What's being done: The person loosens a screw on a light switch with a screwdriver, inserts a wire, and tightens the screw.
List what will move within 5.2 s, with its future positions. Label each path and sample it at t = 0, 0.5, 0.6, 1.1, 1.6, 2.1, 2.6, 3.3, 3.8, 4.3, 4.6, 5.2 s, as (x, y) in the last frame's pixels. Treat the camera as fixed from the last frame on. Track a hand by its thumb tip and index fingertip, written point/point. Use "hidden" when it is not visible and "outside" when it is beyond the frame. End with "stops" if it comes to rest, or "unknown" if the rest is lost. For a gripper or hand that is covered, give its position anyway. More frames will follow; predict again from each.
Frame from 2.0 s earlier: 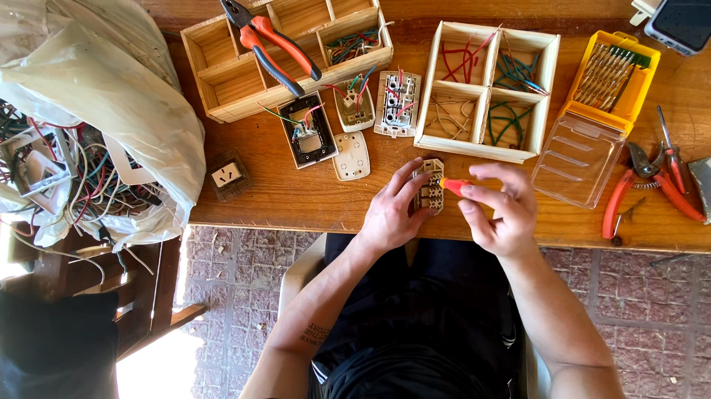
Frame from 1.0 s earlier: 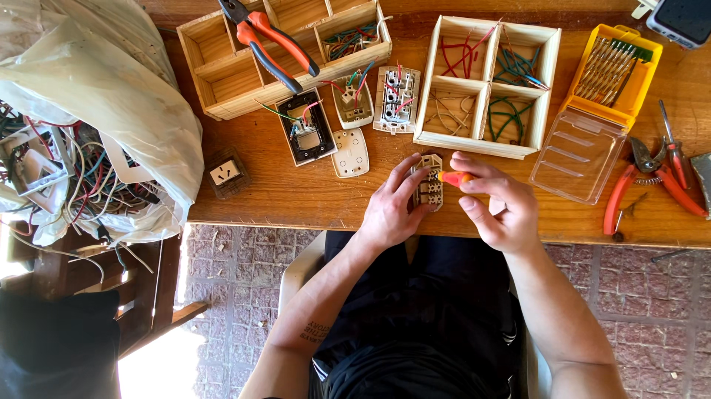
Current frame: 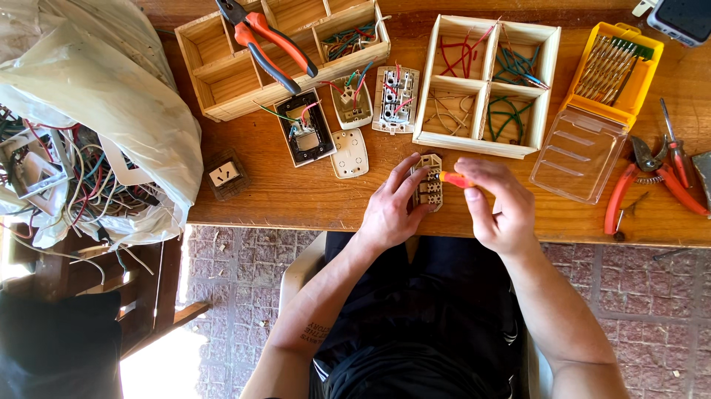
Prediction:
red and yellow screwdriver: (457, 180) (452, 181) (453, 182) (458, 176) (479, 177) (463, 187) stops
right hand: (469, 187)/(460, 174) (469, 196)/(457, 179) (460, 195)/(459, 186) (461, 180)/(463, 171) (492, 193)/(503, 195) (497, 177)/(499, 178) (470, 123)/(464, 128) (471, 106)/(470, 106) (498, 113)/(487, 98) (500, 121)/(487, 121) (480, 101)/(483, 92) (476, 103)/(482, 98)

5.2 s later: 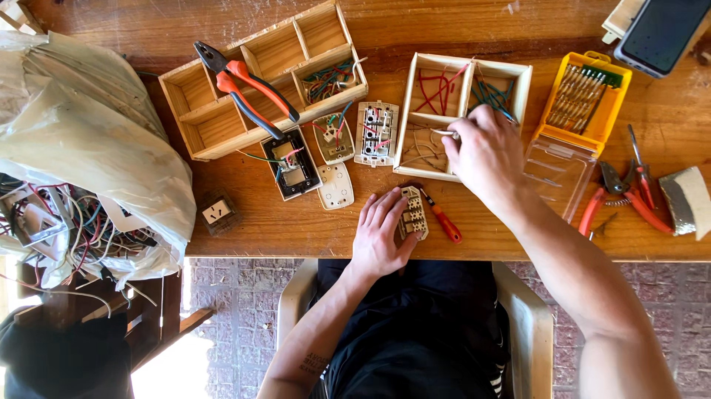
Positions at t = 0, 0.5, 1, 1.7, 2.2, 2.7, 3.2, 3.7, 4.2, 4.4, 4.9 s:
beige light switch module: (412, 214) (412, 214) (412, 214) (412, 214) (412, 214) (412, 214) (403, 226) stops
short white stripped wire: (443, 132) (453, 189) (439, 266) (433, 295) (441, 311) (426, 288) (439, 253) (431, 254) stops
left hand: (422, 233)/(406, 198) (400, 233)/(398, 210) (404, 253)/(404, 248) (402, 296)/(402, 298) (410, 324)/(410, 321) (411, 294)/(409, 288) (408, 249)/(407, 220) (411, 253)/(403, 226) stops
right hand: (449, 139)/(455, 133) (474, 197)/(475, 195) (450, 267)/(452, 267) (462, 294)/(460, 298) (473, 286)/(478, 320) (445, 286)/(440, 283) (447, 270)/(448, 263) (437, 266)/(437, 259) stops

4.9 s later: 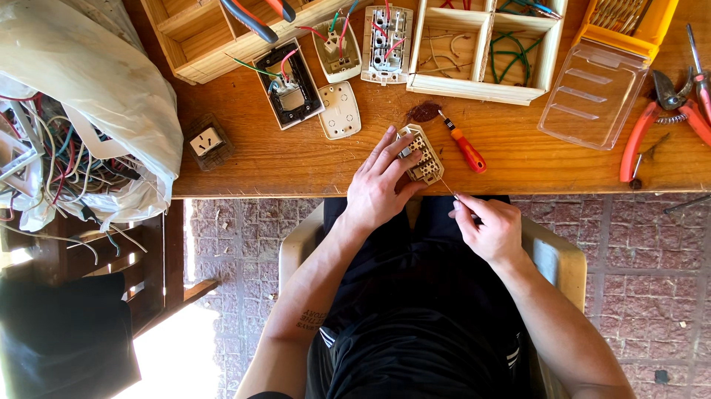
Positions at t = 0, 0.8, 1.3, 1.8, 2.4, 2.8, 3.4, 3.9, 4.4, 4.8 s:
right hand: (456, 202)/(454, 193) (455, 200)/(452, 192) (452, 204)/(443, 197) (452, 200)/(439, 201) (453, 193)/(446, 191) (448, 192)/(441, 194) (444, 185)/(440, 185) (444, 184)/(444, 184) (438, 184)/(445, 177) (448, 192)/(455, 191)

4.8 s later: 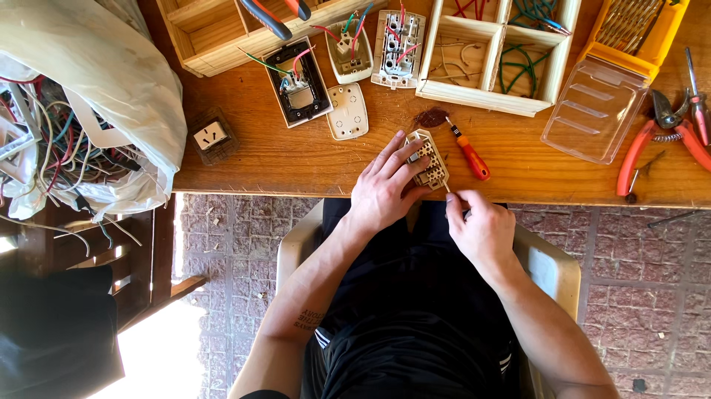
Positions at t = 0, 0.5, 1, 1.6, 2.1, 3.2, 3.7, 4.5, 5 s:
red and yellow screwdriver: (468, 151) (468, 151) (468, 151) (468, 151) (468, 151) (472, 169) (460, 167) (460, 181) (458, 182)
left hand: (433, 190)/(427, 160) (432, 190)/(427, 160) (431, 189)/(428, 159) (431, 190)/(427, 160) (430, 189)/(427, 160) (433, 195)/(423, 145) stops
right hand: (452, 197)/(458, 196) (451, 192)/(456, 195) (455, 184)/(445, 198) (444, 185)/(452, 189) (446, 182)/(443, 197) (488, 162)/(479, 155) (470, 167)/(469, 158) (468, 183)/(478, 177) (461, 187)/(472, 178)

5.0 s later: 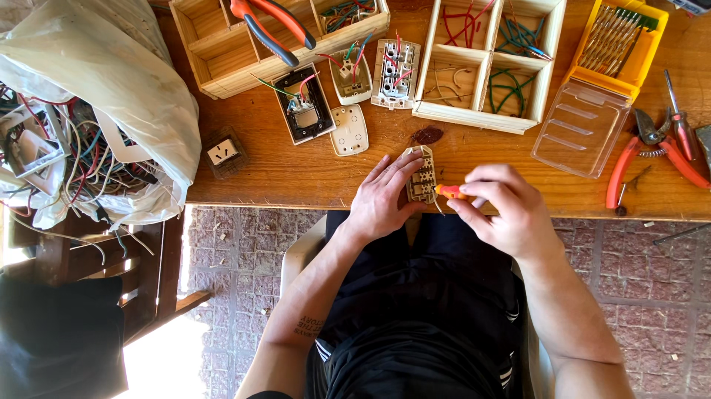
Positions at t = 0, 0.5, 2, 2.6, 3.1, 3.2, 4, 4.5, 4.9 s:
red and yellow screwdriver: (451, 192) (452, 190) (457, 192) (458, 192) (453, 185) (454, 185) (449, 197) (447, 198) (442, 207)
left hand: (432, 208)/(423, 160) (431, 209)/(423, 160) (430, 210)/(423, 160) (429, 210)/(423, 161) (430, 210)/(422, 160) (429, 209)/(423, 160) (429, 209)/(426, 161) (419, 202)/(424, 163) (419, 199)/(420, 163)
right hand: (455, 197)/(464, 189) (460, 196)/(466, 184) (449, 193)/(465, 186) (463, 198)/(463, 189) (471, 186)/(455, 166) (456, 190)/(457, 170) (458, 201)/(465, 202) (446, 212)/(453, 214) (445, 217)/(451, 213)

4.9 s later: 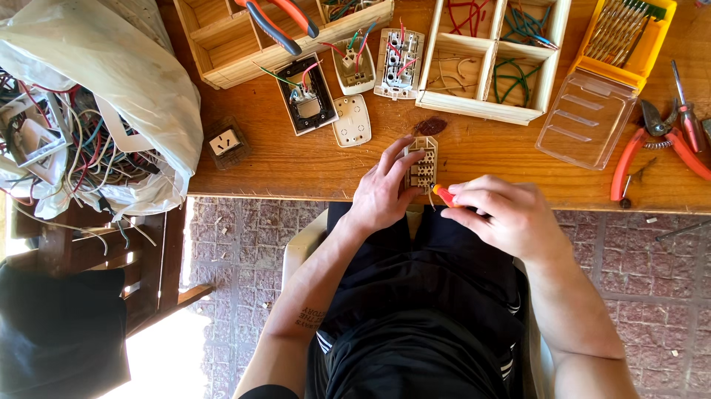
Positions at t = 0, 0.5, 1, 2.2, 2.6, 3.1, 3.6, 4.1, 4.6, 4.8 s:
right hand: (448, 206)/(454, 202) (451, 211)/(458, 202) (450, 211)/(458, 203) (447, 200)/(464, 195) (457, 186)/(491, 203) (448, 186)/(459, 188) (440, 202)/(442, 197) (447, 197)/(463, 195) (445, 189)/(474, 193) (438, 190)/(461, 188)

